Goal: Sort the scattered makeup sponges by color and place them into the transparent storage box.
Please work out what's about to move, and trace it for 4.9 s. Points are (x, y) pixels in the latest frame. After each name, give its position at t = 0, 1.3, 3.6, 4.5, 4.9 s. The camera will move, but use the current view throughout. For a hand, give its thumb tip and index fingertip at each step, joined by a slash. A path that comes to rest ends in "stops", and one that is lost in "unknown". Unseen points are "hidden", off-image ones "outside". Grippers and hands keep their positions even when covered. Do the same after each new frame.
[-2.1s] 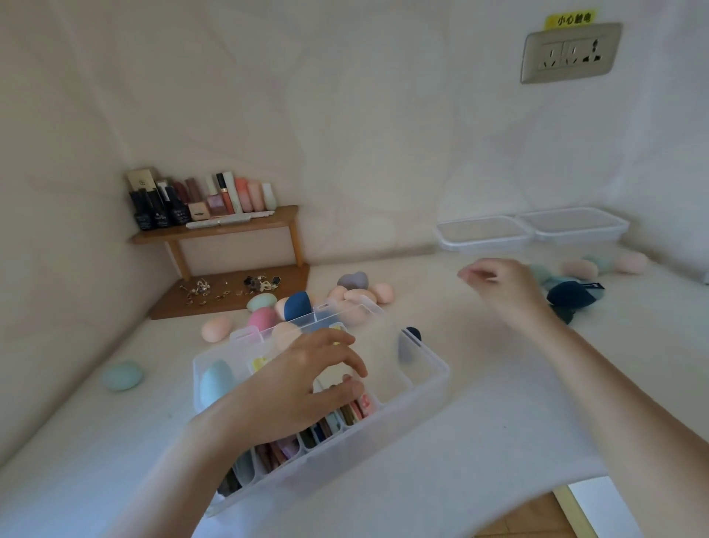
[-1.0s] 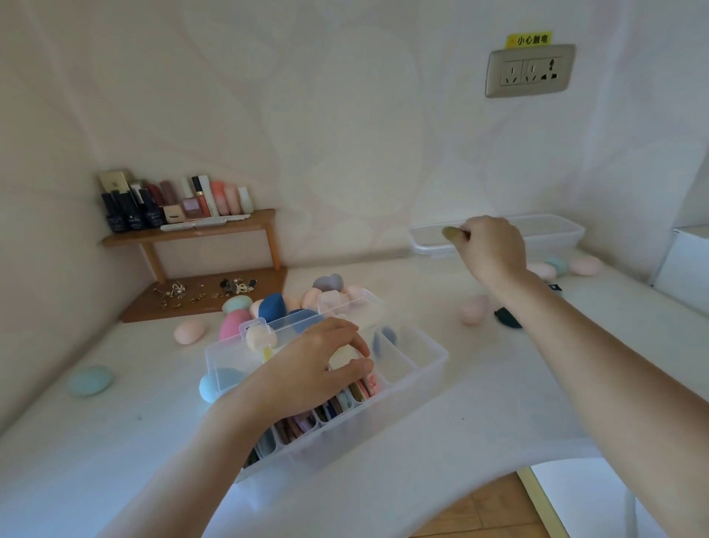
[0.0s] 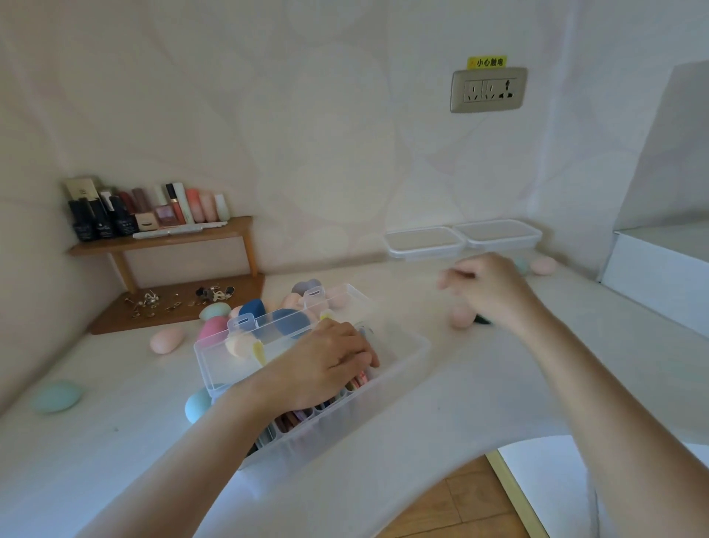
clear compartment box with yellow handle: (330, 394) (337, 387) hidden (344, 381) (346, 381)
dark green flat makeup puff: (482, 319) (428, 269) hidden (383, 344) (383, 344)
light blue flat puff with dark ribbon: (514, 287) (514, 287) (514, 287) (504, 260) (500, 247)
pale pink makeup sponge: (461, 316) (461, 316) hidden (413, 299) (413, 299)
left hand: (368, 349)/(380, 362) (373, 336)/(378, 331) unknown
right hand: (444, 276)/(441, 290) (432, 265)/(428, 261) unknown

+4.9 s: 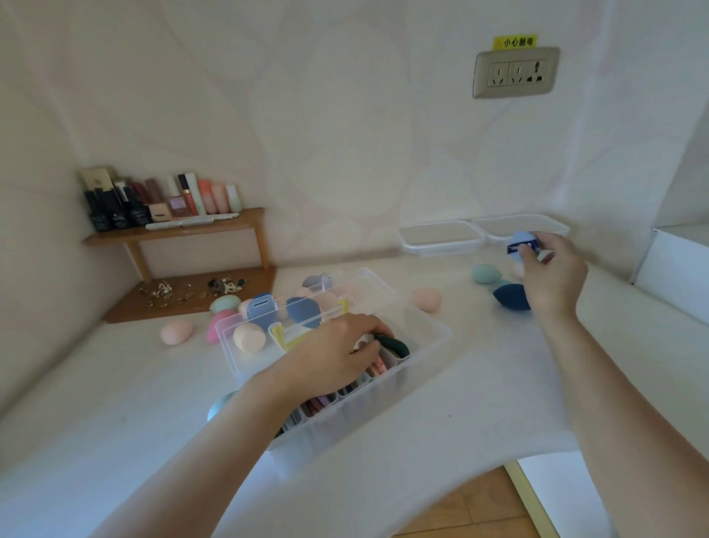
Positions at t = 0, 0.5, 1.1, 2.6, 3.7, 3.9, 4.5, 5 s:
light blue flat puff with dark ribbon: (523, 244) (422, 298) (391, 319) (395, 344) (394, 343) (393, 343) hidden hidden
light blue flat makeup puff: hidden hidden hidden (502, 290) (494, 231) (420, 290) (402, 317) (407, 321)
navy teardrop makeup sponge: (512, 296) (512, 296) (512, 296) (527, 297) (551, 288) stops
left hand: (376, 337)/(399, 338) (372, 341)/(394, 339) (369, 339)/(388, 330) (395, 345)/(403, 346) (393, 352)/(401, 345) stops
right hand: (528, 248)/(527, 239) (430, 285)/(426, 285) (384, 319)/(382, 317) (532, 298)/(537, 291) (509, 227)/(506, 240) (435, 271)/(429, 287) (414, 299)/(413, 323) (422, 297)/(438, 317)

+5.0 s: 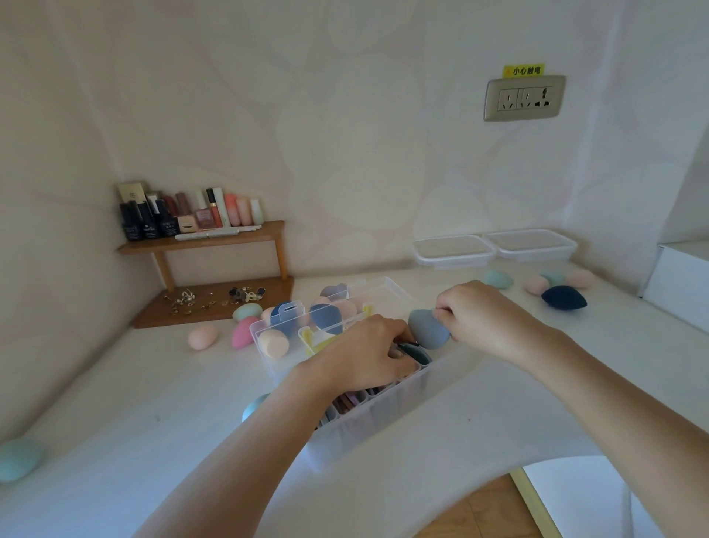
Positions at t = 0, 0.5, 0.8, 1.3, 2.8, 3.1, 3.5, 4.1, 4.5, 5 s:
clear compartment box with yellow handle: (377, 383) (377, 380) (375, 383) (368, 383) (429, 403) (441, 413) (431, 402) (441, 387) (429, 379) (429, 382)
dark green flat makeup puff: (413, 354) (412, 354) (485, 370) (485, 370) (485, 370) (485, 370) (485, 370) hidden hidden hidden
light blue flat makeup puff: (428, 328) (425, 329) (420, 330) (420, 341) hidden hidden hidden hidden hidden hidden
left hand: (410, 358)/(414, 355) (410, 358)/(406, 364) (396, 331)/(411, 337) (363, 308)/(380, 313) (329, 316)/(306, 345) (326, 314)/(341, 322) (379, 300)/(370, 275) (408, 414)/(412, 361) (394, 417)/(399, 372) (401, 411)/(398, 372)
right hand: (441, 307)/(457, 325) (417, 325)/(431, 339) (410, 331)/(414, 320) (404, 328)/(406, 328) (488, 414)/(491, 411) (504, 416)/(512, 418) (488, 403)/(491, 396) (489, 387)/(510, 306) (476, 395)/(464, 340) (486, 387)/(466, 342)

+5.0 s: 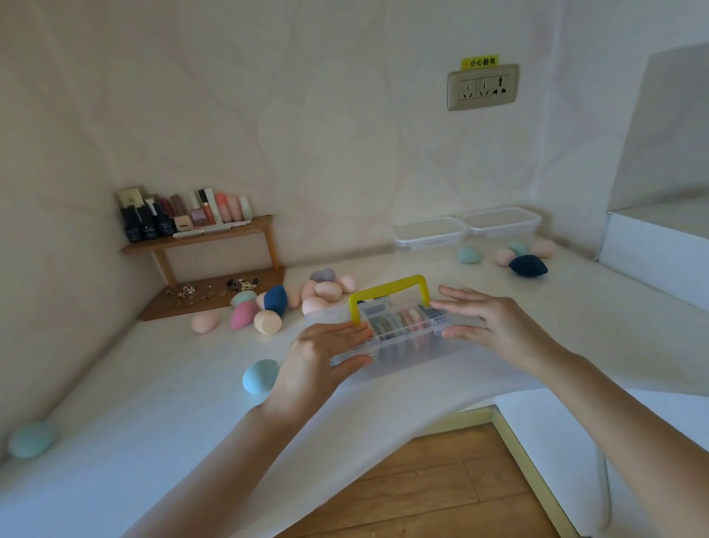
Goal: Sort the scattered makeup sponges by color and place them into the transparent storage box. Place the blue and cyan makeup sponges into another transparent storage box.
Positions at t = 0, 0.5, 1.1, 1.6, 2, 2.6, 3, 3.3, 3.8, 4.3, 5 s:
clear compartment box with yellow handle: (393, 333) (393, 330) (397, 333) (405, 320) (347, 206) (338, 235) (334, 251) (325, 253) stops
pale pink makeup sponge: hidden hidden hidden hidden (417, 305) (417, 305) (417, 305) (417, 305) (408, 323) (373, 253) (370, 263)
left hand: (371, 357)/(370, 329) (364, 349)/(364, 333) (379, 348)/(363, 289) (399, 343)/(399, 271) (332, 231)/(338, 163) (324, 258)/(328, 212) (325, 253)/(332, 233) (455, 361)/(474, 331) (428, 343)/(440, 329) (373, 259)/(380, 250) (414, 245)/(415, 233)
right hand: (444, 336)/(428, 302) (444, 332)/(432, 303) (446, 344)/(448, 291) (460, 342)/(461, 298) (435, 294)/(437, 293) (414, 262)/(413, 282) (410, 264)/(409, 279) (415, 265)/(413, 281) (417, 268)/(415, 282) (433, 264)/(435, 278) (445, 265)/(445, 267)

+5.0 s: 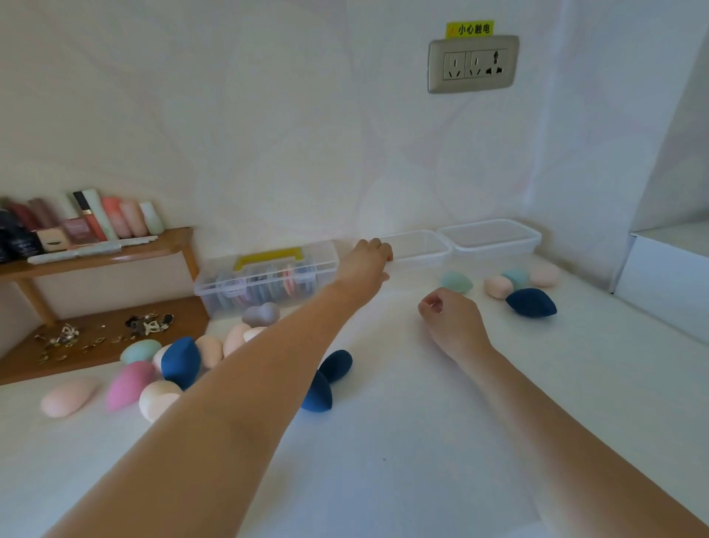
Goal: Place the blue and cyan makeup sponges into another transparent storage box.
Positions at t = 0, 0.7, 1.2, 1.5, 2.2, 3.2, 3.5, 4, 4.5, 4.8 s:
clear box with white-rimmed lid: (408, 255) (400, 203) (431, 440) outside (336, 530) (331, 507) (385, 519) (438, 427) (415, 436) (418, 414)
cyan teardrop makeup sponge: (128, 527) (128, 527) (128, 527) (128, 527) (128, 527) (128, 527) (128, 527) (128, 527) (215, 480) (261, 456)
left hand: (384, 270)/(386, 254) (370, 236)/(367, 220) outside/(309, 486) outside outside/(292, 473) outside/(270, 444) outside/(285, 446) (408, 530)/(367, 412) (334, 484)/(315, 409) (273, 436)/(252, 435)
right hand: (426, 300)/(425, 301) (448, 290)/(440, 294) (532, 323)/(520, 338) (491, 352)/(453, 390) outside/(330, 523) outside/(372, 529) (351, 298)/(374, 293) (455, 286)/(457, 292) (402, 293)/(388, 292) (437, 354)/(419, 354)

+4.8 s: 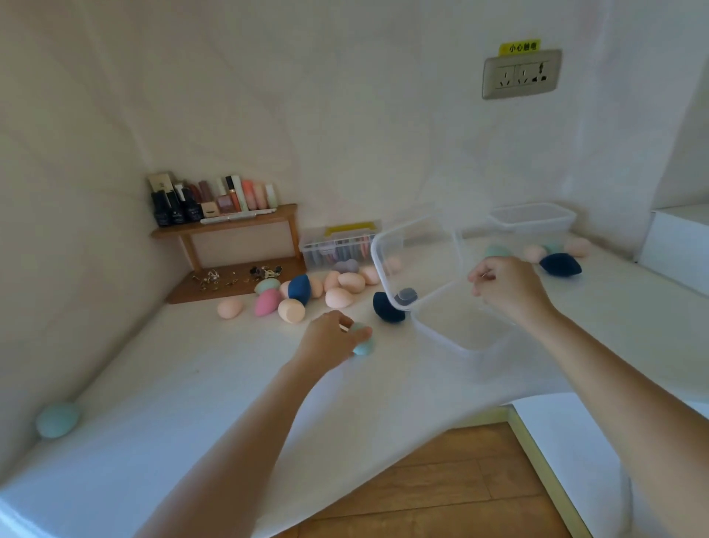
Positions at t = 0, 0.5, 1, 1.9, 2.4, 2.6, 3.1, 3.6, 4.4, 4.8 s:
clear box with white-rimmed lid: (465, 322) (446, 331) (452, 334) (448, 342) (451, 323) (450, 323) (457, 337) (444, 332) stops
cyan teardrop makeup sponge: (360, 341) (401, 289) (420, 319) (403, 330) (425, 337) (425, 337) (425, 337) (420, 325) (393, 316) (401, 317)
mint green makeup sponge: (497, 253) (497, 253) (497, 253) (497, 253) (577, 271) (603, 277) (466, 289) (456, 312) (416, 309) (422, 311)
left hand: (371, 325)/(354, 329) (397, 303)/(382, 268) (405, 318)/(370, 298) (408, 319)/(390, 316) (407, 317)/(395, 314) (408, 318)/(396, 314) (415, 310)/(418, 296) (425, 330)/(421, 319) (399, 309)/(373, 300) (398, 329)/(379, 309)
right hand: (480, 282)/(468, 281) (450, 270)/(443, 274) (419, 326)/(419, 321) (404, 322)/(413, 319) (628, 308)/(641, 291) (588, 285)/(605, 268) (451, 300)/(449, 279) (449, 320)/(445, 302) (415, 314)/(404, 297) (419, 309)/(407, 303)

